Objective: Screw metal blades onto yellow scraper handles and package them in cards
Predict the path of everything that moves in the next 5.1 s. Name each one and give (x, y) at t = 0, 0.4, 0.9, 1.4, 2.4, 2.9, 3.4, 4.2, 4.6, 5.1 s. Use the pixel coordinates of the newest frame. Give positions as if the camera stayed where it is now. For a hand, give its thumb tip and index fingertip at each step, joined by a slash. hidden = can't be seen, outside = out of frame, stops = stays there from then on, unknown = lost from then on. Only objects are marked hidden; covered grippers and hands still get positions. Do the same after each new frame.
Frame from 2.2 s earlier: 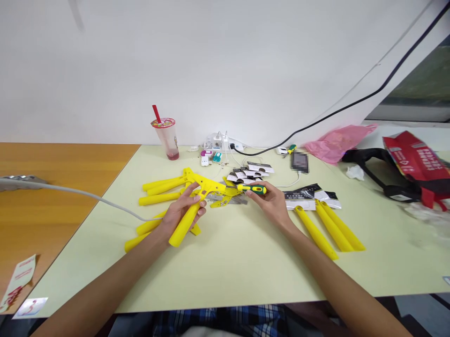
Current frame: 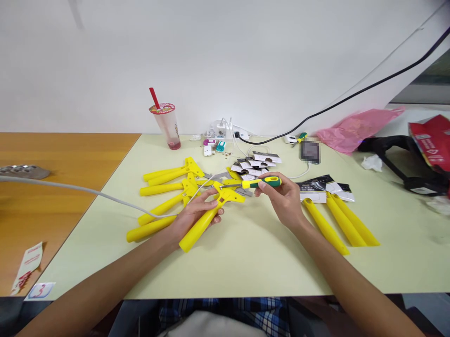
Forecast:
yellow scraper handle: (209, 216) (208, 217) (209, 216) (213, 227) (213, 227) (209, 223) (211, 231) (214, 235) stops
green and yellow screwdriver: (255, 183) (256, 184) (262, 183) (261, 182) (261, 181) (272, 173) (261, 185) (255, 193) stops
metal scraper blade: hidden hidden hidden hidden (252, 182) (254, 170) (241, 173) (232, 191) stops
left hand: (220, 202)/(217, 191) (219, 202)/(217, 191) (221, 203)/(219, 193) (228, 216)/(229, 203) (226, 215)/(230, 203) (221, 211)/(224, 196) (224, 221)/(231, 206) (226, 228)/(235, 212) stops
right hand: (259, 184)/(260, 179) (260, 182)/(261, 181) (267, 179)/(268, 179) (254, 181)/(257, 182) (253, 190)/(265, 190) (259, 176)/(258, 169) (248, 189)/(253, 193) (245, 202)/(256, 205) stops

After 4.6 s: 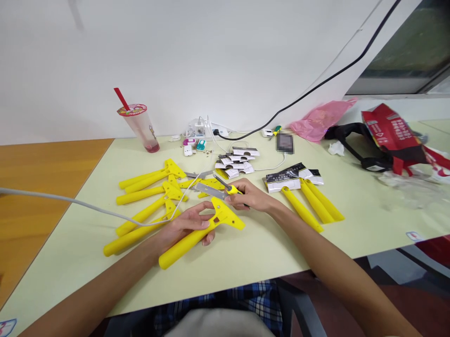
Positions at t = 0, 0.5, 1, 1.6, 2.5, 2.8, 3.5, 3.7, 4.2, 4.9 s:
green and yellow screwdriver: (231, 189) (233, 188) (234, 188) (233, 191) (232, 194) (235, 198) (234, 183) (231, 186) stops
metal scraper blade: (211, 191) (212, 190) (213, 189) (211, 193) (214, 194) (218, 196) (226, 200) stops
left hand: (209, 225)/(220, 210) (210, 226)/(220, 210) (211, 228)/(220, 211) (211, 229)/(221, 213) (209, 225)/(217, 211) (207, 222)/(213, 206) stops
right hand: (224, 200)/(236, 202) (225, 199)/(236, 201) (227, 199)/(237, 201) (226, 202)/(236, 203) (225, 206)/(237, 207) (231, 213)/(242, 212) (224, 192)/(223, 193) (222, 195)/(218, 194) stops

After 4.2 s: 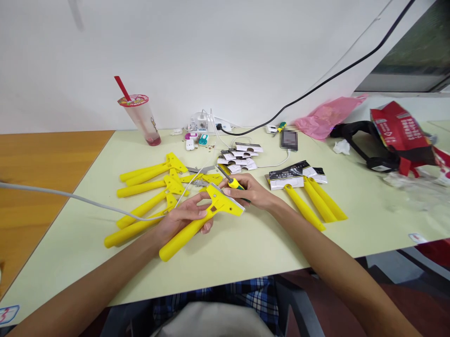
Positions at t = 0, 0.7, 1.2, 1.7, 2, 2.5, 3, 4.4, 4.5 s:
left hand: (207, 213)/(215, 198) (208, 214)/(215, 198) (209, 214)/(214, 198) (208, 213)/(213, 197) (208, 213)/(213, 198) (209, 213)/(214, 197) (209, 213)/(214, 198) (215, 209)/(216, 198) (216, 209)/(217, 199)
right hand: (224, 193)/(220, 193) (221, 192)/(219, 190) (221, 191)/(219, 191) (221, 191)/(223, 191) (220, 192)/(223, 192) (219, 192)/(223, 193) (218, 192)/(223, 192) (237, 185)/(248, 159) (236, 185)/(247, 159)

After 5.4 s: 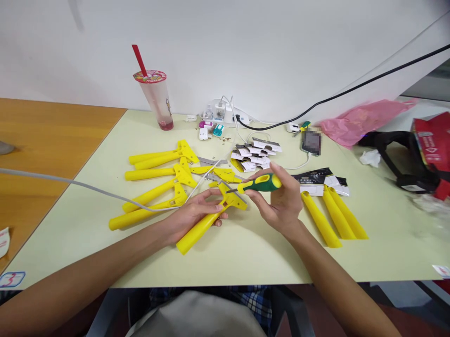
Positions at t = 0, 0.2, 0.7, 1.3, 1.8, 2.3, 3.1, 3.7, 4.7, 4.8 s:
right hand: (247, 193)/(273, 164) (249, 193)/(271, 159) (251, 191)/(275, 155) (246, 199)/(278, 166) (245, 197)/(277, 166) (245, 198)/(276, 161) (239, 198)/(272, 160) (244, 195)/(269, 163) (244, 198)/(267, 164) (243, 196)/(266, 168)

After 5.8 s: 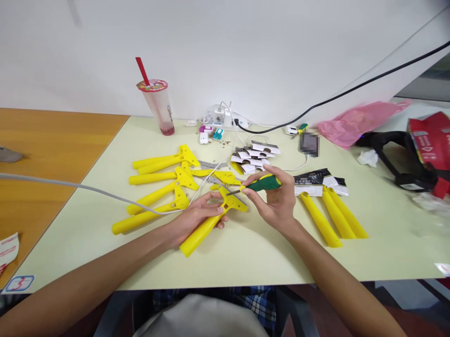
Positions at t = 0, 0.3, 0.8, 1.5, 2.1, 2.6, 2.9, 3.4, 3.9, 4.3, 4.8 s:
yellow scraper handle: (212, 222) (212, 221) (212, 226) (213, 221) (212, 220) (209, 217) (208, 224) (208, 225) (201, 211) (203, 205) (203, 205)
green and yellow screwdriver: (254, 185) (252, 184) (252, 187) (249, 185) (242, 182) (210, 173) (192, 169) (193, 166) (274, 148) (271, 163) (262, 163)
metal scraper blade: (236, 197) (236, 196) (239, 205) (238, 208) (236, 203) hidden hidden hidden (227, 179) stops
left hand: (229, 209)/(224, 199) (229, 209)/(224, 199) (231, 215)/(227, 206) (228, 216)/(225, 203) (227, 215)/(223, 199) (223, 209)/(220, 194) (224, 211)/(222, 197) (225, 211)/(222, 196) (208, 204)/(210, 182) (211, 195)/(210, 180) (211, 194)/(209, 181)
right hand: (246, 192)/(264, 166) (248, 192)/(263, 160) (245, 191)/(259, 164) (237, 191)/(259, 169) (225, 187)/(252, 166) (196, 179)/(218, 155) (177, 174)/(196, 155) (178, 173)/(195, 153) (252, 155)/(306, 115) (255, 172)/(290, 139) (252, 166)/(278, 144)

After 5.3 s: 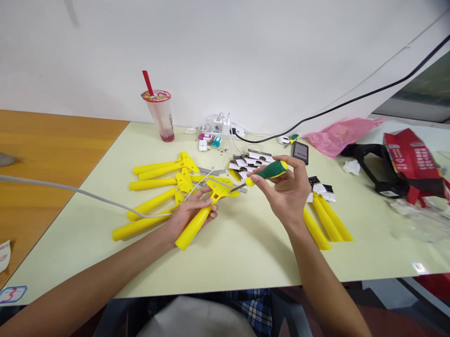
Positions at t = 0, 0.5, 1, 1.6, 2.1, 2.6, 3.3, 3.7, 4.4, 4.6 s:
green and yellow screwdriver: (259, 176) (261, 178) (258, 186) (256, 198) (258, 191) (256, 189) (256, 184) stops
right hand: (252, 178)/(273, 159) (253, 180)/(275, 162) (249, 193)/(270, 174) (247, 202)/(261, 195) (251, 196)/(268, 183) (247, 194)/(272, 175) (250, 190)/(273, 163) (248, 189)/(270, 162) stops

